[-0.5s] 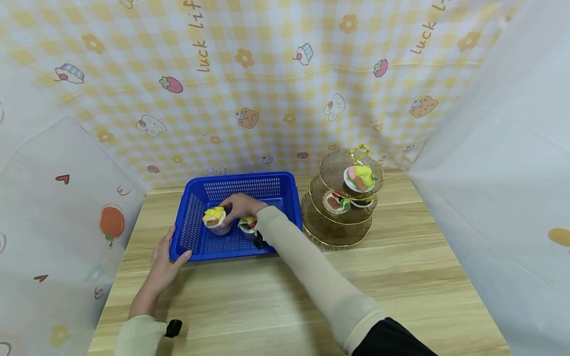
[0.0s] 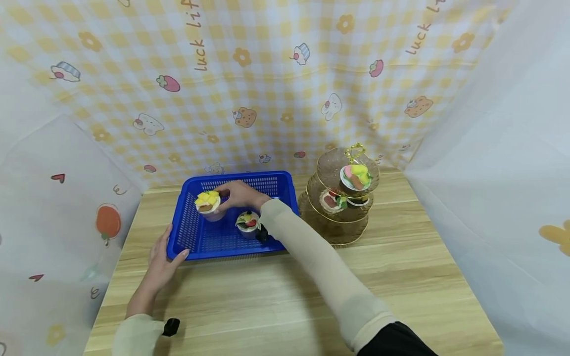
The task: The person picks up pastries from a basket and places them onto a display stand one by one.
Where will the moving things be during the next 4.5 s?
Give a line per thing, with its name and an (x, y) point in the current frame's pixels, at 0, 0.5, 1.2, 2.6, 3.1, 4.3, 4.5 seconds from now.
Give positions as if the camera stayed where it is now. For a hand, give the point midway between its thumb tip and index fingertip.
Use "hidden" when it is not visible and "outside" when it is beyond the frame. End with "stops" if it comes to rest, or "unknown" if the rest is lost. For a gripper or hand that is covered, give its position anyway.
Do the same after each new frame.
cupcake with yellow topping: (208, 204) (206, 186) (230, 193) (322, 239) (324, 234) (326, 230) (329, 229)
right hand: (207, 204) (205, 187) (231, 196) (324, 243) (327, 239) (328, 234) (330, 232)

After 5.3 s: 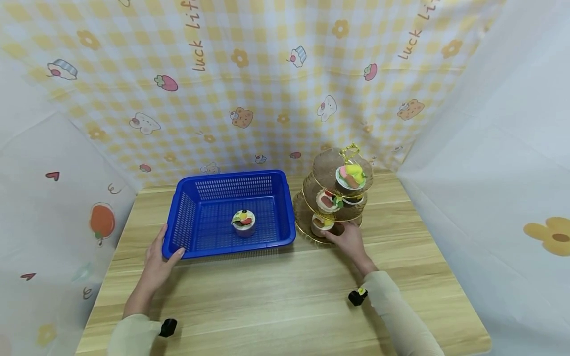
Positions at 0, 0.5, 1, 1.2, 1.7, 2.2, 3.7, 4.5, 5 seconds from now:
right hand: (324, 225) (324, 227) (331, 232) (335, 236) (308, 233) (263, 216) (232, 211) (239, 219) (240, 220)

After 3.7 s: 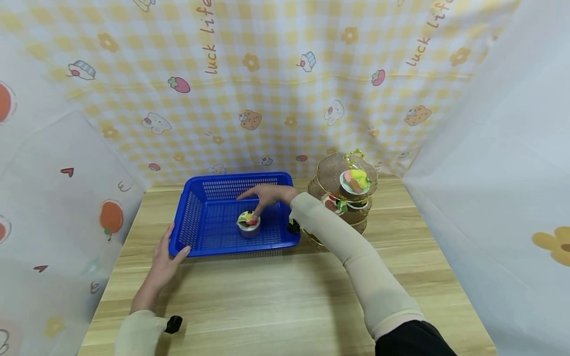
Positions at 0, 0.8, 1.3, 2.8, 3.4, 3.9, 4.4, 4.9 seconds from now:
white cupcake with strawberry and mixed fruit: (248, 222) (248, 223) (249, 222) (238, 208) (266, 227) (306, 247) (352, 246) (359, 235)
right hand: (238, 211) (245, 219) (245, 221) (234, 210) (263, 228) (306, 248) (353, 249) (360, 237)

